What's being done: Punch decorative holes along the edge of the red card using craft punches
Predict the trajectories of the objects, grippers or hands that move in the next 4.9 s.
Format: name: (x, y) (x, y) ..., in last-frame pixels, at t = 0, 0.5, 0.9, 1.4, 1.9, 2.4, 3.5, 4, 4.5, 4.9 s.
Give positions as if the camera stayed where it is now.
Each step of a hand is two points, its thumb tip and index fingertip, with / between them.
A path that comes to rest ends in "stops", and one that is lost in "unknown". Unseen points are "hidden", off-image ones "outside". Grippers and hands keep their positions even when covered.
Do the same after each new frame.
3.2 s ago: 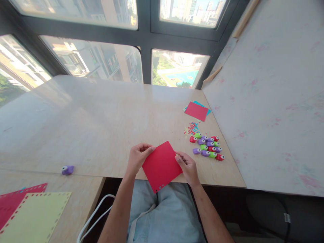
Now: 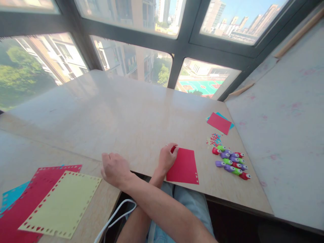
purple craft punch: hidden (148, 168) (200, 179) (212, 181) (218, 187) (215, 185) (215, 182) (212, 180) (216, 178) (218, 179)
right hand: (102, 168)/(103, 160) (143, 171)/(139, 164) (195, 178)/(188, 171) (205, 182)/(202, 168) (212, 194)/(209, 174) (211, 191)/(205, 178) (209, 186)/(208, 178) (208, 182)/(206, 176) (211, 179)/(211, 171) (211, 181)/(212, 172)

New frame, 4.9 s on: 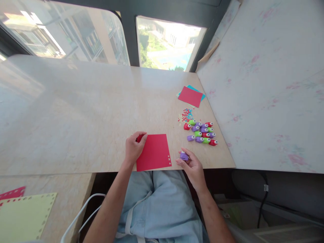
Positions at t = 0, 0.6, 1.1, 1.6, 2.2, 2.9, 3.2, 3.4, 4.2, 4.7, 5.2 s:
purple craft punch: (184, 156) (201, 153) (226, 153) (221, 148) (222, 138) stops
purple craft punch: (191, 138) (191, 138) (191, 138) (191, 138) (191, 138) (191, 138) (191, 138) (191, 138) (184, 134) (182, 133) (180, 133)
right hand: (179, 159)/(181, 149) (198, 154)/(199, 148) (224, 154)/(228, 148) (219, 148)/(223, 148) (222, 148)/(220, 152) (213, 149)/(211, 149) (192, 148)/(197, 140) (188, 142)/(194, 135) (185, 136)/(187, 131) (181, 134)/(182, 129) (178, 134)/(182, 129)

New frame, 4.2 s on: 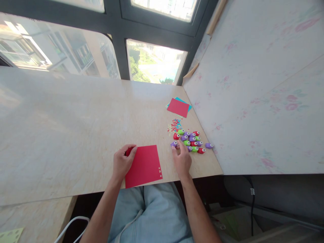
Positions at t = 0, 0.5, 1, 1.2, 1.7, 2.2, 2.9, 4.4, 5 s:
purple craft punch: (174, 144) (172, 144) (170, 143) (170, 143) (164, 146) (161, 147) (161, 146) (157, 147) (156, 148)
right hand: (175, 146)/(177, 141) (171, 145)/(172, 139) (168, 144)/(172, 139) (166, 143)/(169, 140) (164, 147)/(161, 142) (161, 149)/(159, 145) (161, 148)/(159, 143) stops

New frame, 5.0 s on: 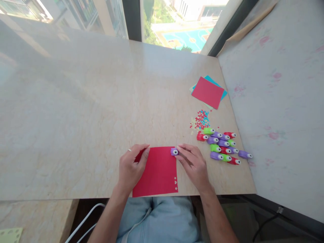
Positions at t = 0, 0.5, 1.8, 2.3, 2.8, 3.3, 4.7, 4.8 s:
right hand: (179, 156)/(176, 148) (179, 153)/(175, 144) (178, 152)/(176, 143) (182, 147)/(182, 142) (177, 147)/(184, 154) (174, 147)/(183, 156) (174, 157)/(176, 139) (175, 155)/(174, 140)

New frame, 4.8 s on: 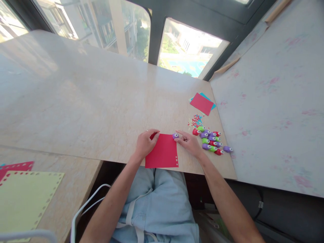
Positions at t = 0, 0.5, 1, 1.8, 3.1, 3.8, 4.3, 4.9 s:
red card with punched holes: (163, 151) (163, 151) (163, 151) (163, 151) (161, 151) (160, 159) (159, 155) (160, 151)
purple craft punch: (175, 136) (182, 131) (180, 125) (192, 126) (173, 123) (123, 116) (101, 119) (89, 123)
right hand: (176, 139)/(176, 132) (180, 131)/(182, 129) (184, 132)/(192, 123) (191, 128)/(194, 123) (172, 125)/(173, 121) (123, 118)/(120, 116) (102, 122)/(101, 123) (103, 127)/(102, 126)

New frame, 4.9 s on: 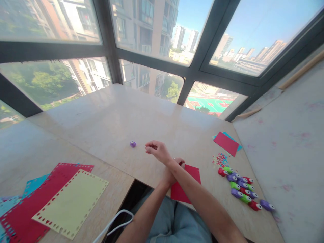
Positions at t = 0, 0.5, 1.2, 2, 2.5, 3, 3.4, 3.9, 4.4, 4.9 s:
red craft punch: (222, 172) (222, 172) (222, 172) (240, 183) (230, 186) (220, 183) (220, 184) (219, 181) (212, 177) (206, 174)
right hand: (146, 149)/(145, 148) (205, 166)/(203, 164) (222, 174)/(222, 168) (247, 187)/(241, 186) (238, 184)/(232, 180) (228, 183)/(224, 181) (227, 182)/(221, 179) (222, 186)/(220, 175) (212, 178)/(209, 175) (204, 175)/(203, 172)

